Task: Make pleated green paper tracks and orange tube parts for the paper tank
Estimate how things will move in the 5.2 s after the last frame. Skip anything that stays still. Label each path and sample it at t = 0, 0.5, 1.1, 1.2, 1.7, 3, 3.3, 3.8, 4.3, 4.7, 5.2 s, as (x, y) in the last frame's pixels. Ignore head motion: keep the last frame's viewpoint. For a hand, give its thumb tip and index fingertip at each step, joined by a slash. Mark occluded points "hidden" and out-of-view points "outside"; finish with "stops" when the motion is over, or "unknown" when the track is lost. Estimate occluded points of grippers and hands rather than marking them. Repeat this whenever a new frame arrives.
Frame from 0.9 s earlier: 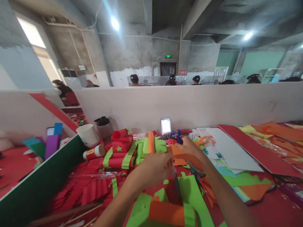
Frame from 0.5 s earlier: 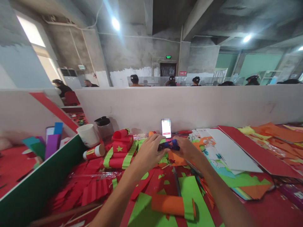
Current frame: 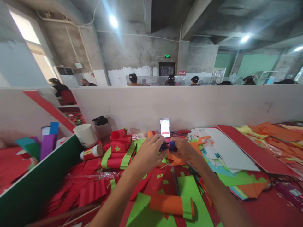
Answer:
blue hot glue gun: (169, 146) (166, 152) (166, 154) (166, 154) (165, 154) (166, 155) (165, 152) (167, 153) stops
translucent glue stick: hidden hidden hidden hidden hidden (185, 117) (179, 130) (178, 146) (176, 146) (177, 147) (175, 148)
left hand: (166, 150)/(167, 144) (164, 155)/(161, 152) (163, 157)/(160, 156) (163, 158)/(160, 156) (163, 158)/(160, 156) (163, 158)/(160, 157) (162, 157)/(160, 155) (163, 156)/(162, 156) stops
right hand: (170, 150)/(170, 148) (178, 144)/(176, 142) (179, 137)/(178, 137) (180, 137)/(178, 137) (181, 136)/(179, 136) (183, 109)/(181, 110) (175, 134)/(173, 135) (175, 149)/(170, 151) (178, 147)/(169, 149) (177, 148)/(166, 148) (178, 148)/(169, 149)

